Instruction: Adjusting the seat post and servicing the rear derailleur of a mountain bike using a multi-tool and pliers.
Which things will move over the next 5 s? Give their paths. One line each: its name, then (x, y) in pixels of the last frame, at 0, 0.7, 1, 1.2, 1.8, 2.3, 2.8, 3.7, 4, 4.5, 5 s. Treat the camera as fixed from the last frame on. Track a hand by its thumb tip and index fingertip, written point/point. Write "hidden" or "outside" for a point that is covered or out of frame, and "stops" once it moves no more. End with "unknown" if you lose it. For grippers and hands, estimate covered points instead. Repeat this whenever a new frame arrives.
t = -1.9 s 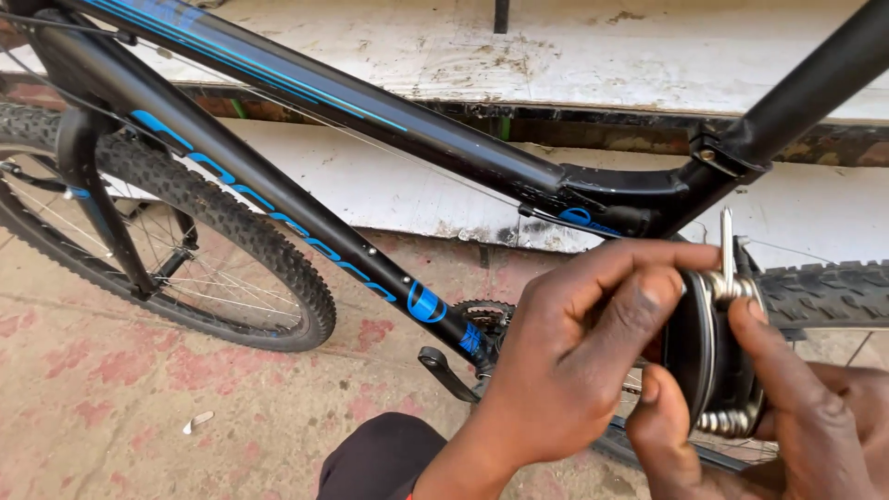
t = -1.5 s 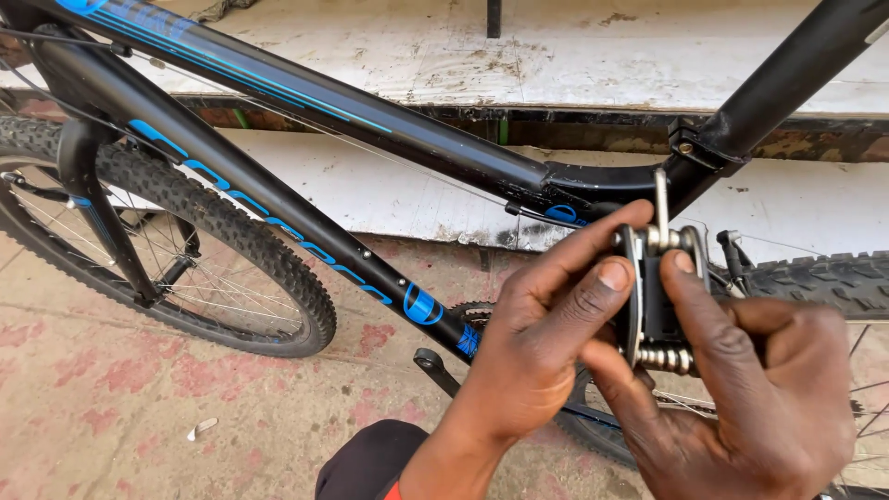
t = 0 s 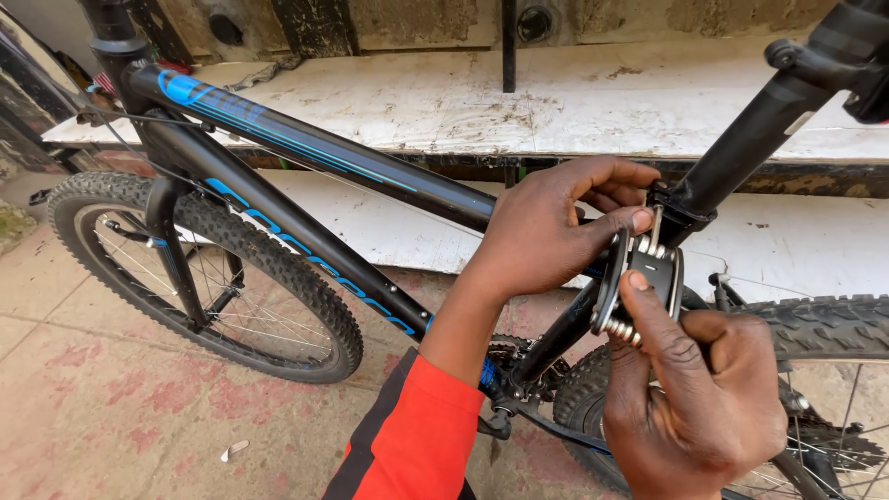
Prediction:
folding bike multi-tool: (639, 285) (678, 299) (679, 293) (677, 280) (668, 359) (664, 388) (669, 367) (563, 450) (526, 443) (518, 472) (517, 478)
left hand: (645, 222)/(648, 178) (651, 236)/(656, 198) (654, 237)/(654, 199) (644, 233)/(645, 194) (636, 228)/(639, 196) (607, 205)/(610, 182) (654, 429)/(634, 359) (566, 431)/(564, 421) (529, 420)/(523, 422) (527, 452)/(519, 453) (508, 453)/(503, 456)
right hand: (635, 326)/(650, 288) (642, 295)/(709, 245) (629, 284)/(723, 272) (630, 282)/(711, 265) (732, 377)/(703, 390) (724, 421)/(707, 423) (695, 442)/(714, 427) (569, 449)/(555, 442) (541, 430)/(532, 441) (527, 448)/(505, 427) (470, 479)/(480, 440)

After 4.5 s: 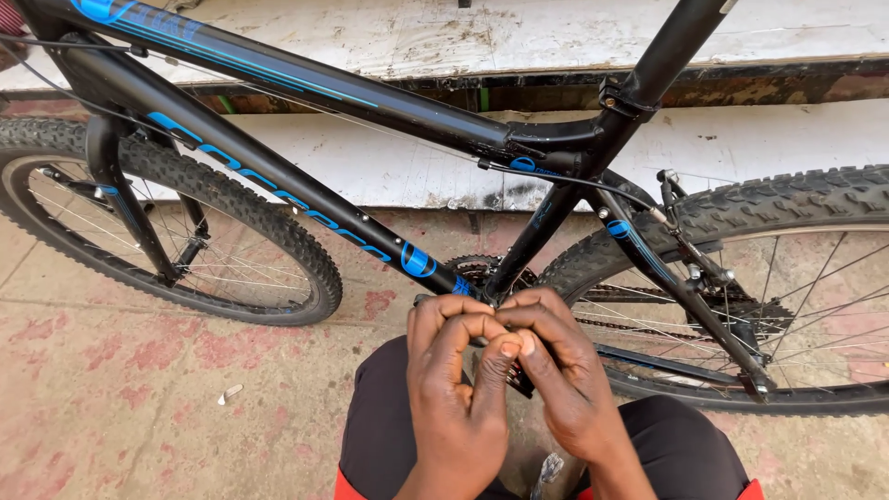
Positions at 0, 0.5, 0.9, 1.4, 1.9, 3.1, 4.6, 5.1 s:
folding bike multi-tool: (511, 364) (512, 369) (489, 376) (473, 345) (454, 354) (567, 361) (632, 198) (637, 196)
left hand: (516, 343)/(509, 345) (499, 348)/(494, 352) (474, 348)/(473, 352) (397, 308)/(412, 309) (384, 288)/(396, 293) (546, 278)/(538, 272) (608, 158)/(621, 110) (614, 156)/(626, 111)
right hand: (518, 341)/(494, 327) (466, 380)/(472, 344) (457, 384)/(477, 367) (483, 386)/(499, 331) (494, 408)/(505, 401) (558, 363)/(561, 339) (617, 205)/(662, 152) (609, 196)/(654, 183)

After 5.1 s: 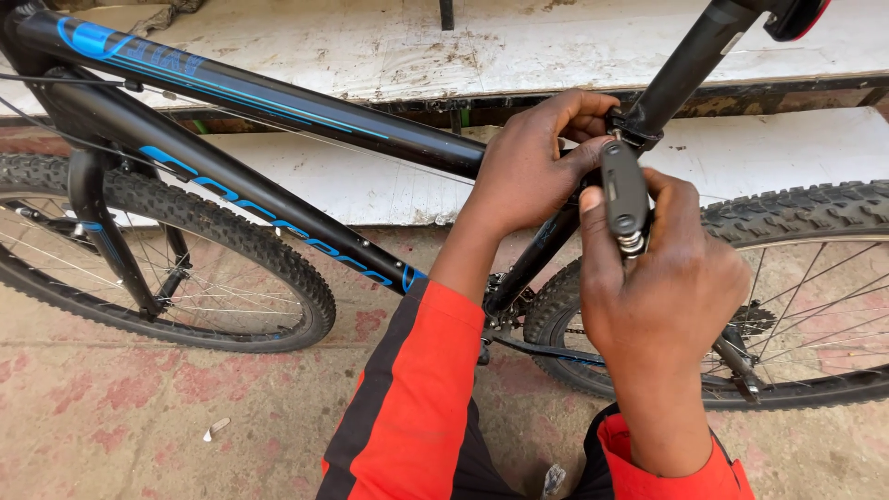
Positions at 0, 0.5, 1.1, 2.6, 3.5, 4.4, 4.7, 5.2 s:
folding bike multi-tool: (625, 194) (623, 200) (635, 213) (625, 163) (644, 199) (696, 376) (690, 386) (684, 365)
left hand: (602, 151)/(613, 105) (599, 152)/(605, 109) (616, 148)/(611, 106) (608, 160)/(624, 124) (612, 149)/(628, 122) (527, 168)/(503, 144) (504, 201)/(501, 168) (518, 184)/(503, 161)
right hand: (598, 194)/(642, 181) (597, 207)/(596, 191) (618, 221)/(619, 174) (631, 176)/(663, 151) (675, 154)/(618, 170) (664, 366)/(692, 365) (654, 374)/(682, 378) (648, 357)/(677, 363)

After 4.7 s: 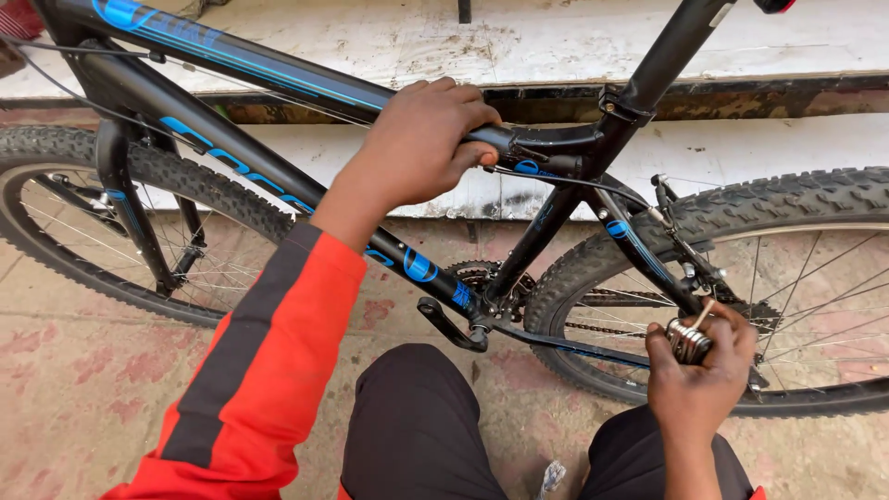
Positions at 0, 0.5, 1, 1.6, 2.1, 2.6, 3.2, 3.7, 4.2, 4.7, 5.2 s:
folding bike multi-tool: (689, 339) (684, 320) (677, 314) (672, 313) (670, 306) (672, 307) (670, 302) (671, 302) (668, 301) (694, 315) (687, 311)
left hand: (494, 152)/(490, 121) (505, 132)/(491, 111) (471, 140)/(480, 99) (462, 141)/(477, 103) (462, 137)/(469, 101) (468, 140)/(472, 98) (461, 133)/(469, 94) (448, 131)/(470, 93) (518, 138)/(473, 101) (487, 142)/(450, 83) (613, 267)/(619, 226)
right hand: (652, 329)/(680, 332) (648, 314)/(677, 319) (643, 306)/(675, 311) (642, 306)/(672, 311) (641, 299)/(669, 302) (642, 299)/(671, 304) (641, 297)/(670, 300) (641, 296)/(670, 300) (638, 294)/(664, 297) (668, 302)/(688, 285) (669, 292)/(692, 301)

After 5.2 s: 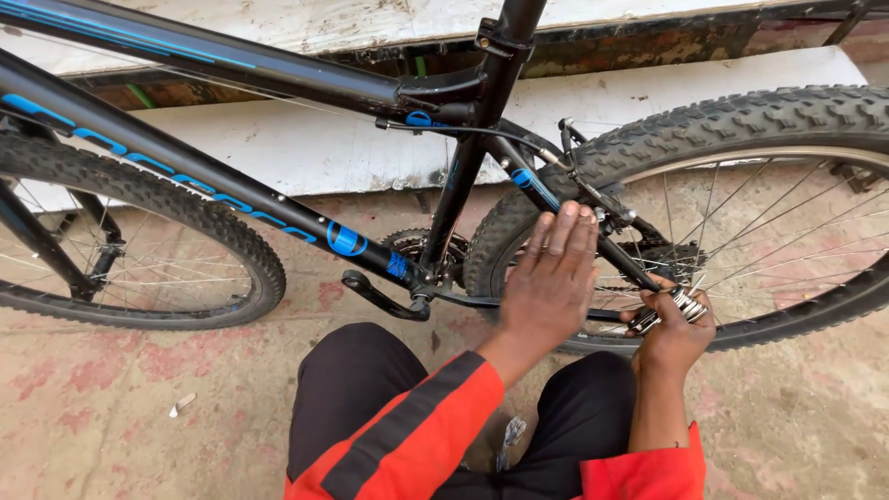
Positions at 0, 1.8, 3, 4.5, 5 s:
folding bike multi-tool: (670, 310) hidden hidden (612, 245) (628, 245)
left hand: (595, 263)/(600, 220) (178, 255)/(136, 246) (207, 235)/(209, 242) (523, 201)/(567, 132) (530, 230)/(549, 154)

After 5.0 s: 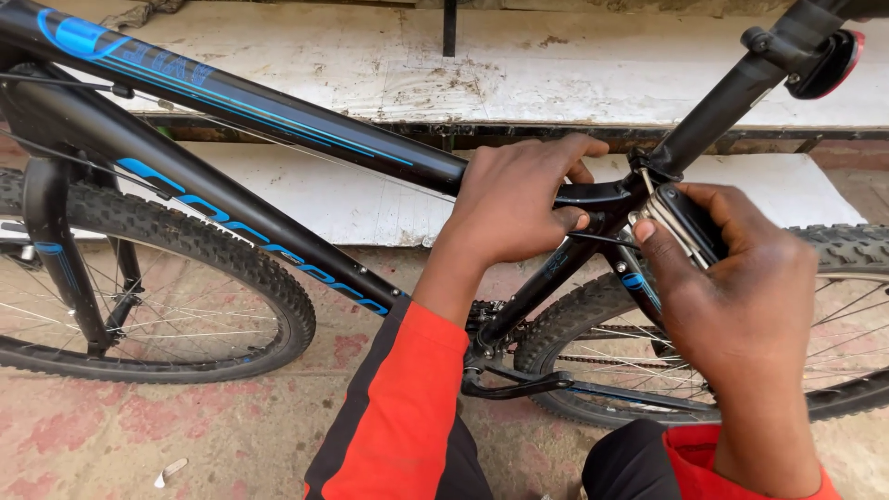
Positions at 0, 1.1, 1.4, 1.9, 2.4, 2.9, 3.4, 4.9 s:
folding bike multi-tool: (681, 226) (642, 235) (646, 225) (627, 235) (631, 249) (644, 247) (634, 244) (720, 359)
left hand: (576, 219)/(598, 151) (556, 213)/(580, 184) (555, 216)/(579, 189) (553, 214)/(576, 185) (563, 215)/(587, 190) (569, 222)/(592, 196) (565, 216)/(589, 190) (565, 208)/(584, 184)
right hand: (651, 234)/(678, 198) (671, 213)/(649, 215) (625, 213)/(639, 224) (683, 189)/(617, 202) (614, 215)/(616, 217) (648, 231)/(645, 238) (643, 216)/(631, 217) (688, 349)/(741, 345)

